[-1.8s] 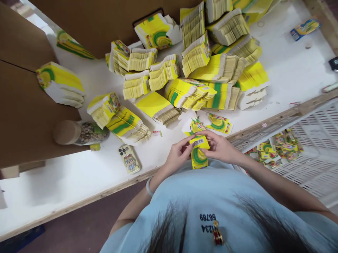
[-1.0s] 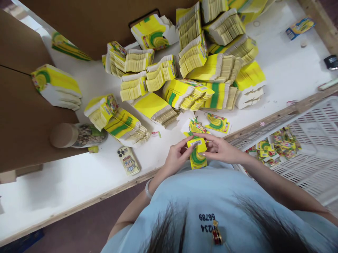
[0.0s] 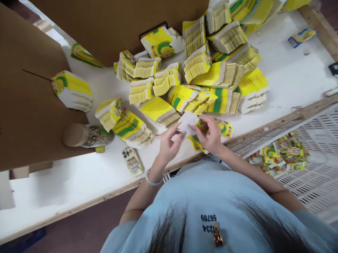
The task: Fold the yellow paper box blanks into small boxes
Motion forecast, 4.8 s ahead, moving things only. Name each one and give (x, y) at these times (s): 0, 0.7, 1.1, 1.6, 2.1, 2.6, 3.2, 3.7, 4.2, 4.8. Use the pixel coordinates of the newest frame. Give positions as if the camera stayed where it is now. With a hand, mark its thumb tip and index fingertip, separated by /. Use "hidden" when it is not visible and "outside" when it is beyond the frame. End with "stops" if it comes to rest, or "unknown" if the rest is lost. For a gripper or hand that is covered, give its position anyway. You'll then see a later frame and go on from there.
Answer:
yellow paper box with green swirl: (194, 128) (198, 140) (200, 153) (202, 156) (201, 157) hidden hidden hidden hidden hidden
yellow paper box with green swirl: hidden hidden (200, 129) (200, 129) (200, 129) (201, 133) (198, 128) (205, 133) (202, 144) (210, 154)
left hand: (187, 135)/(188, 124) (192, 140)/(189, 127) (193, 150)/(195, 142) (198, 148)/(198, 141) (196, 150)/(198, 140) (193, 120)/(187, 123) (187, 137)/(188, 124) (208, 155)/(201, 126) (196, 147)/(197, 134) (202, 153)/(203, 139)
right hand: (191, 127)/(191, 118) (200, 136)/(203, 127) (204, 143)/(202, 143) (202, 155)/(197, 142) (203, 157)/(192, 142) (276, 140)/(284, 129) (193, 130)/(194, 119) (203, 128)/(202, 124) (203, 135)/(206, 129) (213, 143)/(207, 141)

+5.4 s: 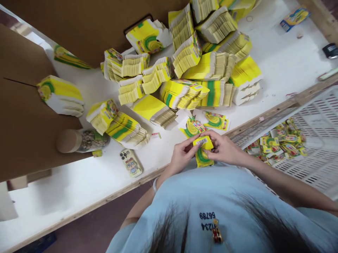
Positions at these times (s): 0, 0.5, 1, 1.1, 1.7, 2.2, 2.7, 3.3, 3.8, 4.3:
yellow paper box with green swirl: (203, 151) (259, 142) hidden hidden hidden hidden hidden hidden hidden hidden
yellow paper box with green swirl: (192, 126) (192, 126) (186, 126) (186, 125) (194, 135) (197, 150) (197, 153) (230, 140) hidden hidden
left hand: (200, 146)/(200, 137) (184, 120)/(173, 112) (169, 120)/(168, 133) (174, 128)/(174, 127) (193, 141)/(194, 133) (194, 150)/(193, 139) (192, 145)/(193, 136) (182, 123)/(176, 115) (179, 116)/(168, 104) (173, 128)/(153, 106)
right hand: (205, 152)/(199, 139) (252, 133)/(249, 129) (185, 130)/(186, 114) (183, 128)/(183, 118) (197, 128)/(199, 124) (198, 139)/(194, 141) (197, 152)/(190, 137) (233, 133)/(228, 125) (206, 123)/(204, 114) (183, 130)/(182, 119)

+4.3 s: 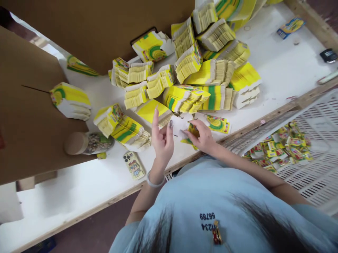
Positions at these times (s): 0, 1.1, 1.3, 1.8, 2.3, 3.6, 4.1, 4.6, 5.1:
yellow paper box with green swirl: (187, 129) (200, 150) (200, 151) (200, 155) (200, 154) hidden hidden hidden hidden
yellow paper box with green swirl: hidden (192, 127) (192, 127) (192, 127) (192, 127) (195, 133) (197, 144) (198, 149) (198, 153)
left hand: (176, 129)/(157, 109) (199, 153)/(193, 136) (201, 155)/(196, 142) (194, 146)/(198, 139) (196, 147)/(196, 138) (195, 149)/(173, 116) (197, 150)/(199, 139) (196, 153)/(195, 140) (193, 147)/(195, 138)
right hand: (185, 132)/(184, 121) (202, 143)/(201, 142) (204, 140)/(202, 143) (203, 154)/(196, 144) (200, 154)/(196, 144) (192, 131)/(192, 125) (201, 137)/(203, 136) (200, 142)/(198, 144) (201, 152)/(195, 141)

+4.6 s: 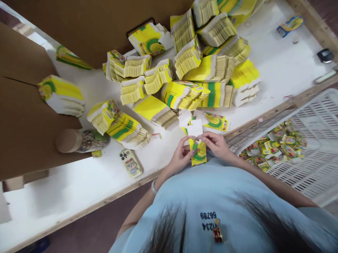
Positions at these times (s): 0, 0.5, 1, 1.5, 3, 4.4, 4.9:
yellow paper box with green swirl: (189, 123) (189, 123) (189, 123) (194, 128) (197, 146) (256, 137) hidden
yellow paper box with green swirl: hidden hidden hidden hidden (188, 121) (188, 121) (188, 128)
left hand: (195, 151)/(194, 138) (192, 145)/(194, 136) (193, 146)/(196, 137) (184, 115)/(176, 114) (192, 145)/(184, 129) (183, 119)/(176, 115) (175, 126)/(176, 134)
right hand: (199, 140)/(197, 142) (200, 150)/(194, 139) (202, 152)/(191, 140) (259, 129)/(261, 118) (197, 139)/(198, 130) (249, 130)/(246, 122) (189, 134)/(189, 118)

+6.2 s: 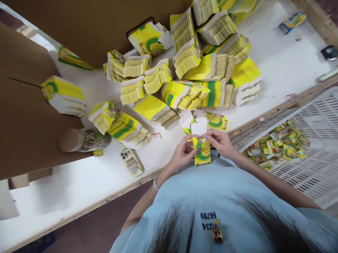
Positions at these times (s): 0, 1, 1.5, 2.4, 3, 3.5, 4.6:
yellow paper box with green swirl: (201, 146) (211, 153) (210, 153) (265, 136) hidden hidden hidden
yellow paper box with green swirl: (189, 124) (189, 124) (189, 124) (189, 124) (186, 126) (201, 131) (203, 151)
left hand: (198, 148)/(196, 138) (210, 151)/(206, 138) (209, 152)/(203, 138) (187, 124)/(181, 117) (174, 128)/(179, 130) (199, 143)/(199, 128) (196, 144)/(200, 136)
right hand: (203, 138)/(202, 140) (209, 156)/(206, 140) unknown

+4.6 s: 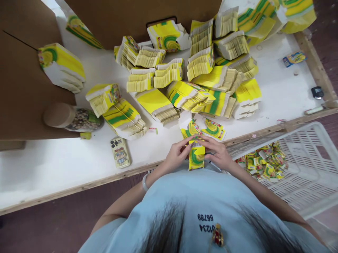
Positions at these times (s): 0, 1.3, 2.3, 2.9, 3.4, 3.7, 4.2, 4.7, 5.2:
yellow paper box with green swirl: (196, 155) (263, 152) hidden hidden hidden hidden hidden hidden hidden
yellow paper box with green swirl: (191, 129) (191, 129) (203, 131) (194, 145) (196, 155) (195, 156) (209, 150) hidden hidden
yellow paper box with green swirl: hidden hidden (190, 124) (190, 124) (190, 124) (190, 124) (190, 124) (190, 129) (197, 139)
left hand: (193, 145)/(197, 140) (186, 117)/(178, 115) (197, 153)/(197, 129) (188, 149)/(187, 133) (191, 147)/(194, 135) (194, 146)/(196, 139) (188, 134)/(187, 126) (177, 121)/(176, 125) (197, 156)/(192, 125)
right hand: (198, 158)/(194, 144) (258, 143)/(264, 135) (201, 131)/(190, 125) (198, 138)/(204, 129) unknown

